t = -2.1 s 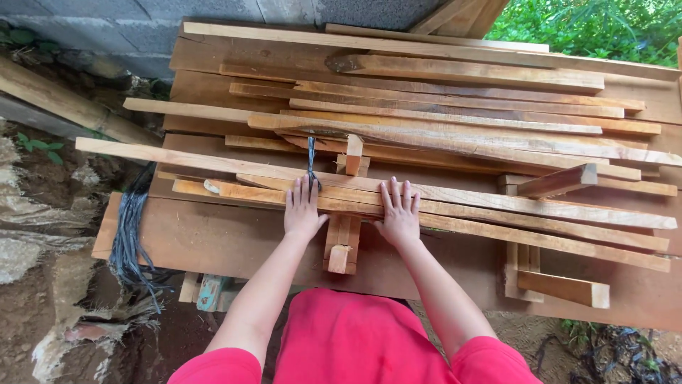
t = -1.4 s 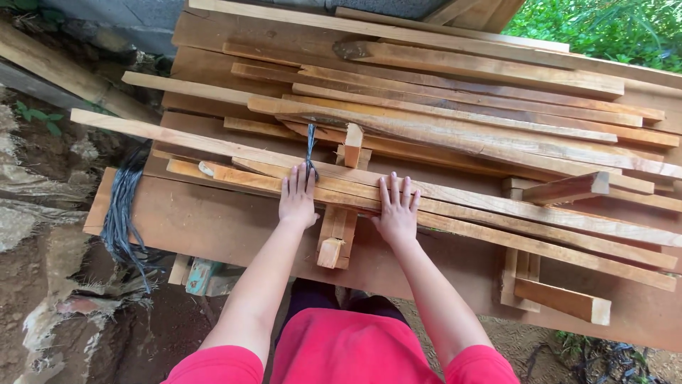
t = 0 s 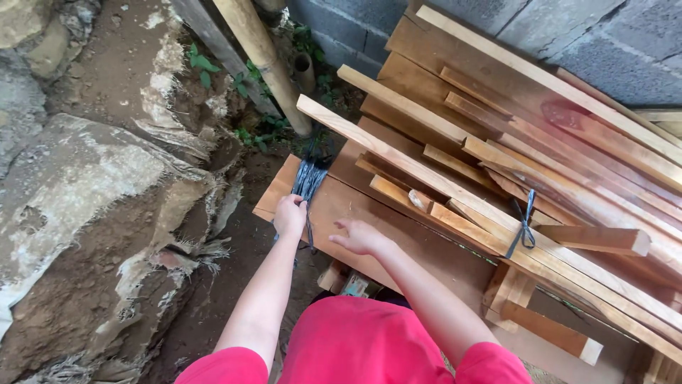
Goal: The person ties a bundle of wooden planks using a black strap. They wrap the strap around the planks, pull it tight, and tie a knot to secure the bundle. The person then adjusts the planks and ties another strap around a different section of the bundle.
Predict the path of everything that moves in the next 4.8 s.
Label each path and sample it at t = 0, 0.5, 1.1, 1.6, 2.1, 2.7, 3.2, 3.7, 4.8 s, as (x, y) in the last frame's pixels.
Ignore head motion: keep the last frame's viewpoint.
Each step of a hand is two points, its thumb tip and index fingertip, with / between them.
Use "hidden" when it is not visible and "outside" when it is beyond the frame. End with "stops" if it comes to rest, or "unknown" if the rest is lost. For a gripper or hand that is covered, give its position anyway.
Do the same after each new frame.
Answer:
black plastic strap: (307, 208) (321, 204) (404, 247) (548, 305) outside outside outside outside outside
bundle of wooden planks: (554, 259) (554, 259) (554, 259) (554, 259) (554, 259) (554, 259) (541, 294) stops
left hand: (305, 205)/(302, 202) (322, 216)/(319, 215) (380, 292)/(375, 284) (513, 257)/(503, 249) (623, 330)/(613, 319) (627, 365)/(622, 326) (622, 369)/(645, 318) (621, 366)/(641, 321) (611, 360)/(645, 321)
right hand: (332, 238)/(337, 224) (340, 212)/(345, 209) (402, 205)/(398, 206) (546, 256)/(534, 255) (671, 362)/(655, 350) outside/(631, 383) (657, 363)/(621, 370) (679, 362)/(630, 362) outside

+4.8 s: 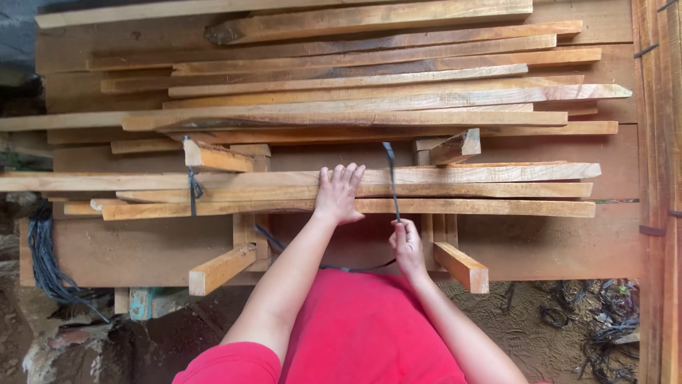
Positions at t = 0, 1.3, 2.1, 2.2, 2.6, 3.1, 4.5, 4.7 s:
black plastic strap: (395, 240) (371, 228) (377, 255) (380, 256) (378, 216) (378, 171) (374, 158) (375, 154)
left hand: (359, 217)/(360, 166) (380, 166)/(362, 168) (369, 168)/(368, 169) (368, 173)/(375, 164) (363, 179)/(372, 168) (364, 179)/(368, 168) (365, 169)/(364, 166) (364, 172)/(365, 168)
right hand: (399, 222)/(389, 224) (372, 218)/(371, 220) (378, 208)/(371, 220) (376, 205)/(370, 218) (376, 212)/(377, 222) (381, 171)/(375, 162) (366, 168)/(372, 157) (368, 171)/(371, 159)

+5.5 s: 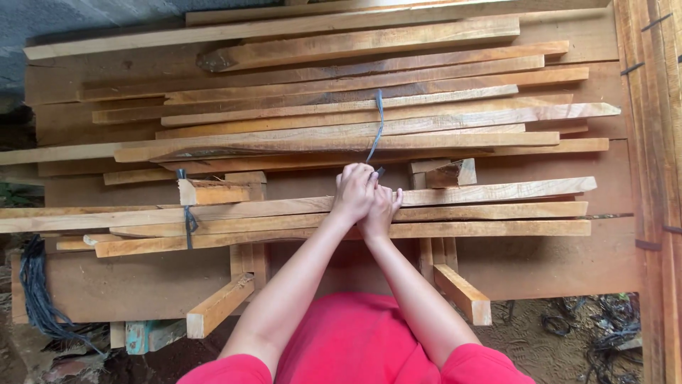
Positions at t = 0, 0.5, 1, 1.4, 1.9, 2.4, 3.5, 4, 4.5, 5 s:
black plastic strap: (374, 173) (362, 183) (362, 192) (362, 191) (361, 194) (364, 195) (363, 200) (360, 194) (361, 191) (360, 198)
left hand: (376, 175)/(373, 188) (364, 175)/(365, 185) (361, 191)/(363, 188) (360, 193)/(362, 191) (361, 191)/(359, 192) (362, 188)/(361, 193) (360, 184)/(359, 192) (361, 180)/(360, 189) (365, 177)/(363, 183) (364, 179)/(360, 193)
right hand: (363, 194)/(363, 191) (359, 188)/(356, 193) (366, 184)/(366, 188) (365, 197)/(362, 188) (365, 198)/(366, 201) (363, 205)/(369, 203) (366, 201)/(368, 205) (363, 189)/(364, 198) (364, 196)/(360, 212) (359, 217)/(359, 231)

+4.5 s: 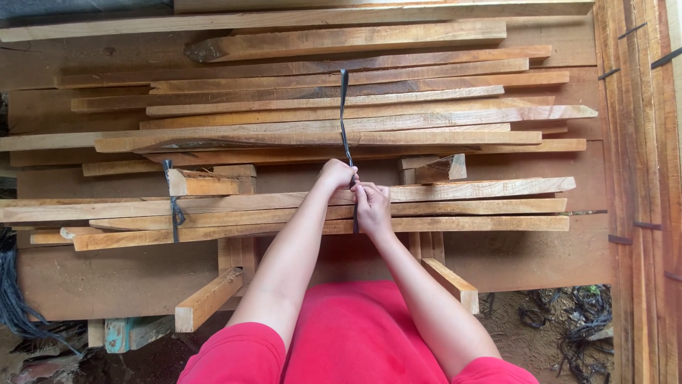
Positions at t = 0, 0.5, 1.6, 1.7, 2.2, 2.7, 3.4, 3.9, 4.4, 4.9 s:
right hand: (358, 188)/(354, 204) (353, 209)/(352, 223) (358, 203)/(357, 220) (356, 203)/(356, 220) (356, 203)/(353, 220) (361, 181)/(355, 196) (348, 211)/(347, 222) (354, 207)/(352, 223) (351, 207)/(352, 221) (349, 210)/(351, 225)

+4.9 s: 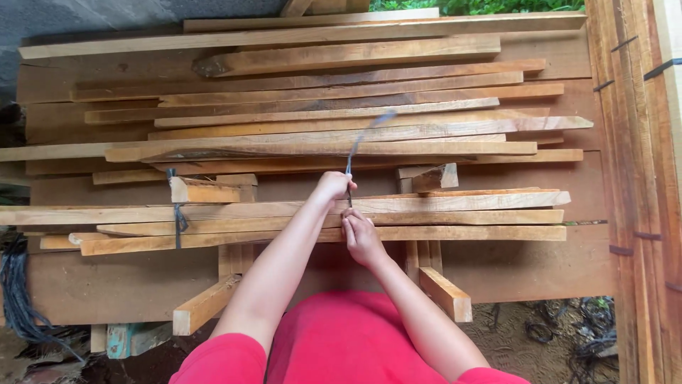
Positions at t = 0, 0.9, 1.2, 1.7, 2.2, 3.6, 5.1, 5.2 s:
left hand: (350, 177)/(356, 186) (352, 197)/(350, 199) (353, 178)/(357, 188) (352, 184)/(356, 189) (355, 191)/(354, 192) (333, 170)/(346, 183) (354, 196)/(352, 194) (352, 197)/(351, 195)
right hand: (342, 218)/(345, 233) (344, 210)/(344, 225) (339, 228)/(341, 236) (344, 217)/(344, 232) (349, 195)/(347, 214) (352, 199)/(345, 200) (354, 202)/(355, 196) (356, 200)/(354, 191)

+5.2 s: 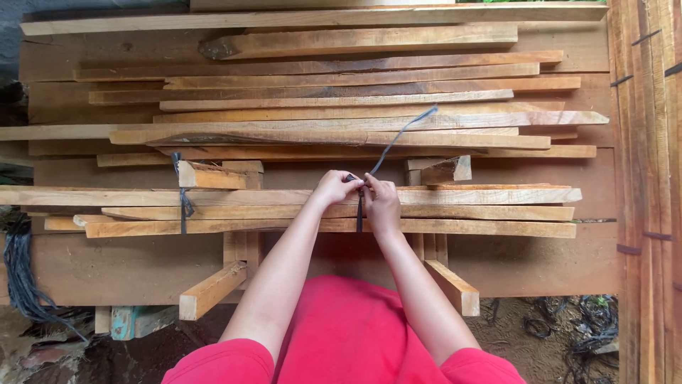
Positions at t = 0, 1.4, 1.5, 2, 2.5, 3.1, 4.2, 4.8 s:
left hand: (360, 186)/(359, 184) (364, 176)/(361, 182) (365, 176)/(361, 178) (367, 170)/(361, 169) (371, 180)/(369, 181) (372, 176)/(369, 177) (369, 178)/(366, 178) (366, 172)/(367, 172)
right hand: (364, 190)/(363, 181) (364, 187)/(370, 188) (363, 191)/(368, 195) (363, 207)/(367, 214) (360, 200)/(363, 209) (363, 200)/(366, 202) (369, 188)/(362, 190) (366, 193)/(359, 195)

